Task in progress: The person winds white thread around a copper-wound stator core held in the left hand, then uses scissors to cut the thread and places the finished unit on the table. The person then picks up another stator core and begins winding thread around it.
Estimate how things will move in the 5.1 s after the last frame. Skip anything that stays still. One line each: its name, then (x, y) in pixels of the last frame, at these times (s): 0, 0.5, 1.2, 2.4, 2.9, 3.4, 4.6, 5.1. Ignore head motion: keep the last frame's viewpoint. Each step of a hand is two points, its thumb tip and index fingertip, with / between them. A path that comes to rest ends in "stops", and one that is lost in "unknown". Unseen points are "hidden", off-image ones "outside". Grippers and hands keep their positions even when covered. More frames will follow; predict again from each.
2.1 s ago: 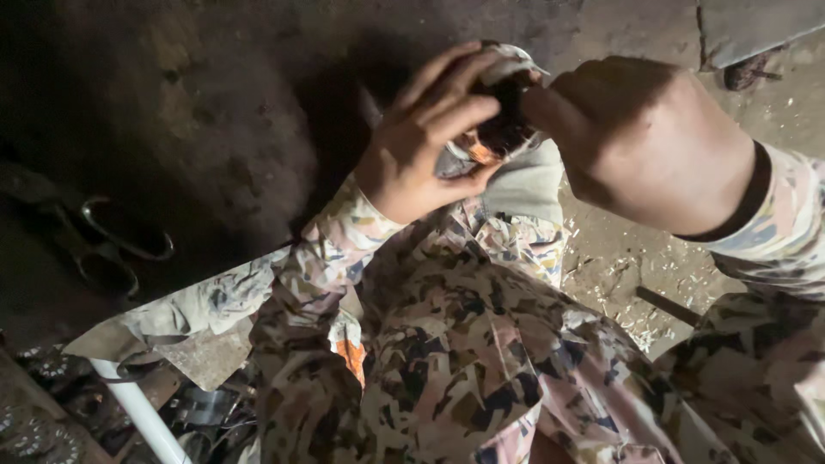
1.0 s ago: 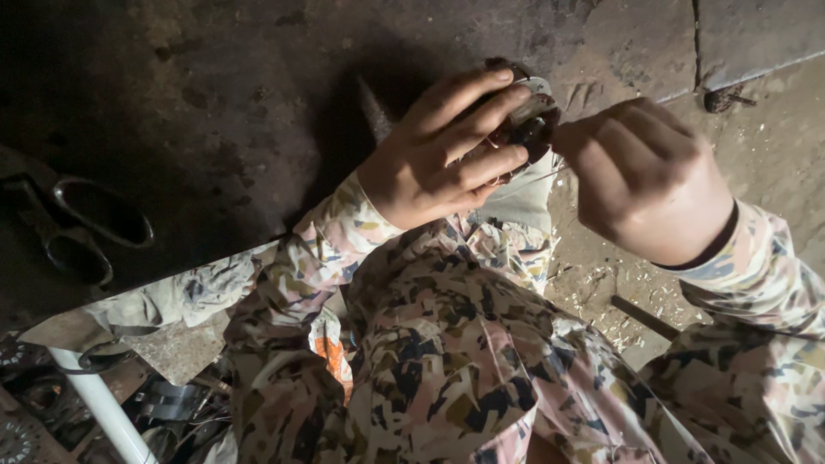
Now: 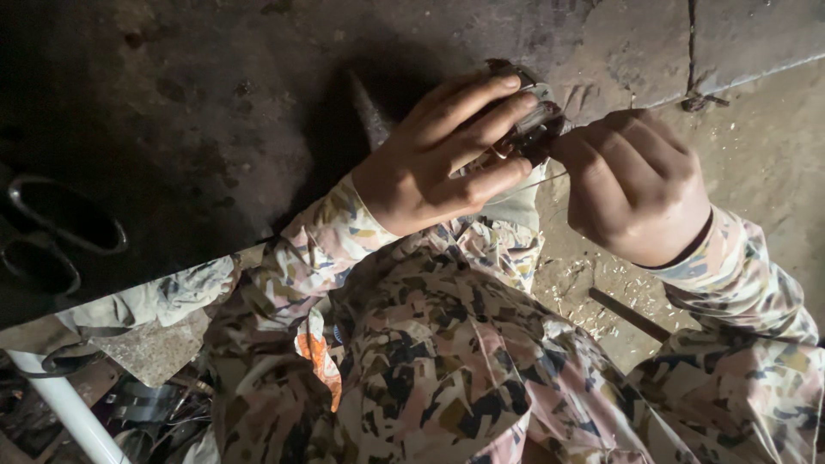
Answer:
copper-wound stator core: (520, 119) (523, 121) (512, 117) (516, 118) (512, 113) (510, 110) (514, 109) (508, 105)
white thread: (547, 179) (547, 180) (515, 168) (541, 172) (531, 165) (538, 169) (545, 171) (540, 177)
left hand: (514, 196)/(525, 161) (514, 197)/(530, 166) (520, 189)/(525, 169) (519, 174)/(535, 165) (514, 173)/(535, 162) (514, 171)/(525, 161) (510, 175)/(537, 161) (519, 178)/(533, 159)
right hand: (596, 145)/(563, 135) (584, 148)/(558, 136) (574, 158)/(549, 153) (567, 174)/(558, 170) (577, 164)/(570, 162) (552, 186)/(553, 172) (561, 193)/(566, 177) (559, 192)/(562, 184)

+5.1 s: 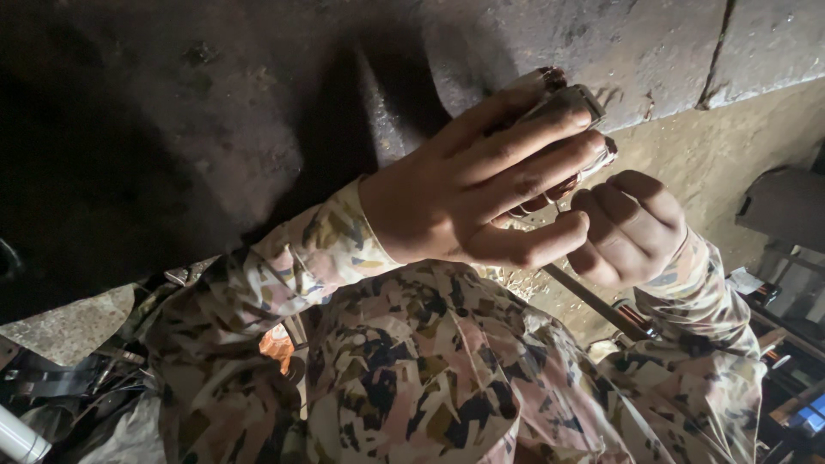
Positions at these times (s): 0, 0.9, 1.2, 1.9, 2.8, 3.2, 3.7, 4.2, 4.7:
copper-wound stator core: (554, 137) (549, 138) (553, 135) (552, 132) (548, 136) (548, 138) (541, 153) (511, 98) (518, 100)
white thread: (556, 204) (562, 201) (563, 201) (563, 199) (551, 196) (542, 181) (515, 174) (532, 224) (487, 159)
left hand: (545, 213)/(582, 214) (524, 207)/(563, 207) (527, 207)/(571, 210) (531, 203)/(579, 212) (531, 198)/(580, 210) (532, 201)/(572, 198) (516, 196)/(565, 148) (489, 152)/(494, 36) (484, 156)/(495, 17)
right hand: (573, 223)/(579, 217) (585, 222)/(583, 212) (584, 220)/(581, 212) (579, 225)/(581, 208) (580, 203)/(578, 201) (595, 192)/(578, 195) (586, 167)/(560, 180) (582, 164)/(609, 126) (548, 180)/(556, 177)

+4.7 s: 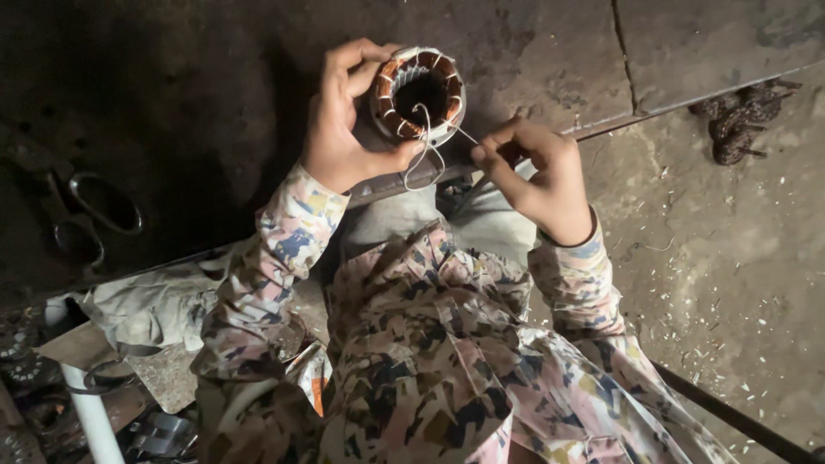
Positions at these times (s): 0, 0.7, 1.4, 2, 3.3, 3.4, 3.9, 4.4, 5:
copper-wound stator core: (419, 97) (419, 93) (417, 85) (415, 92) (426, 114) stops
white thread: (429, 152) (426, 150) (456, 120) (444, 116) (443, 157) (441, 157) (479, 146) (470, 127) (483, 143)
left hand: (418, 145)/(375, 49) (418, 142)/(375, 53) (417, 139)/(374, 44) (420, 139)/(372, 44) (413, 163)/(413, 134) stops
right hand: (483, 159)/(489, 155) (510, 113)/(518, 94) (478, 148)/(487, 145) (456, 144)/(464, 137) (464, 168)/(478, 161) (458, 164)/(471, 158) (512, 141)/(519, 137) (525, 127)/(543, 121) (508, 137)/(515, 133)

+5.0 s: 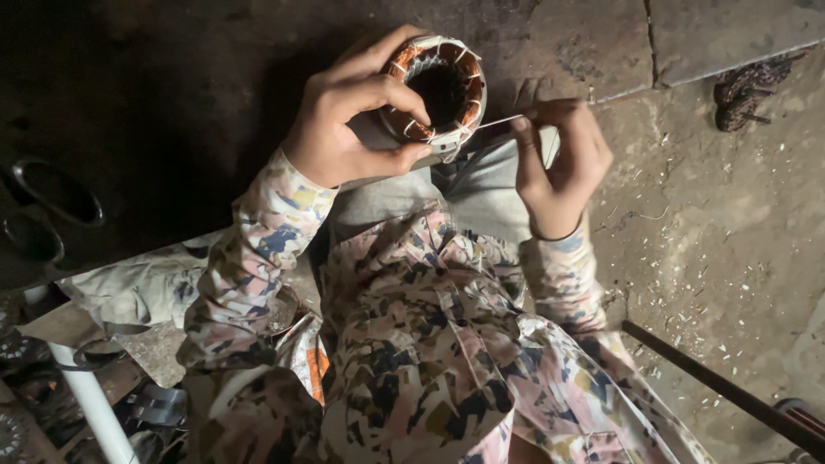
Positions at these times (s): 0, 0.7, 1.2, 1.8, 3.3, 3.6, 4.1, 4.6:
copper-wound stator core: (433, 93) (431, 93) (437, 93) (428, 104) (425, 100) (422, 107) (431, 101) (429, 90)
white thread: (492, 124) (446, 169) (462, 150) (473, 166) (479, 142) (476, 176) (485, 168) (463, 130)
left hand: (416, 151)/(415, 116) (421, 149)/(413, 118) (420, 141)/(411, 113) (413, 147)/(405, 121) (408, 142)/(399, 121) (408, 148)/(398, 124) (412, 146)/(404, 124) (422, 145)/(409, 116)
right hand: (521, 116)/(529, 113) (451, 185)/(443, 201) (453, 162)/(462, 159) (537, 271)/(528, 271) (660, 188)/(625, 206) (557, 225)/(541, 243) (567, 147)/(561, 176) (476, 140)/(481, 132)

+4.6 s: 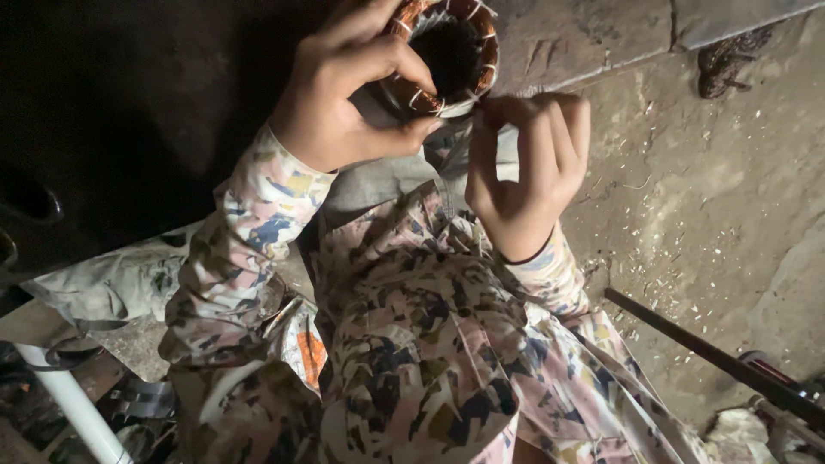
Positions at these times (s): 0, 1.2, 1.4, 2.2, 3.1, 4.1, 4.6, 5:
copper-wound stator core: (438, 54) (447, 59) (444, 58) (448, 60) (444, 56) (450, 63) (447, 62) (454, 61)
white thread: (474, 103) (467, 115) (470, 123) (470, 147) (466, 131) (446, 171) (458, 149) (447, 142)
right hand: (489, 115)/(497, 107) (430, 124)/(473, 100) (456, 138)/(466, 141) (463, 210)/(463, 207) (458, 155)/(469, 149) (453, 252)/(430, 235) (445, 166)/(459, 142) (464, 139)/(467, 136)

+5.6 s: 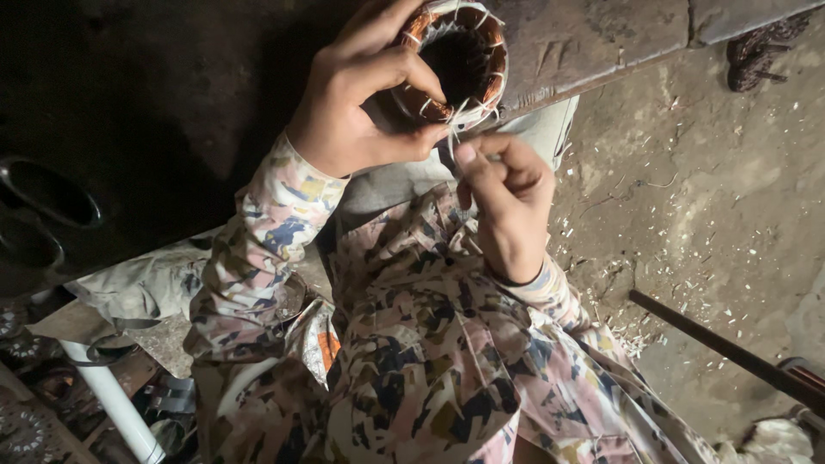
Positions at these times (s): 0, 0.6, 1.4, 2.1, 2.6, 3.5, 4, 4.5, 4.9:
white thread: (455, 134) (486, 121) (473, 127) (465, 153) (470, 125) (491, 111) (476, 120) (486, 120) (494, 127)
right hand: (467, 154)/(464, 148) (521, 168)/(551, 121) (453, 152)/(476, 149) (461, 214)/(465, 211) (452, 149)/(480, 138) (502, 129)/(501, 115) (516, 139)/(509, 117) (488, 139)/(501, 143) (512, 166)/(510, 165)

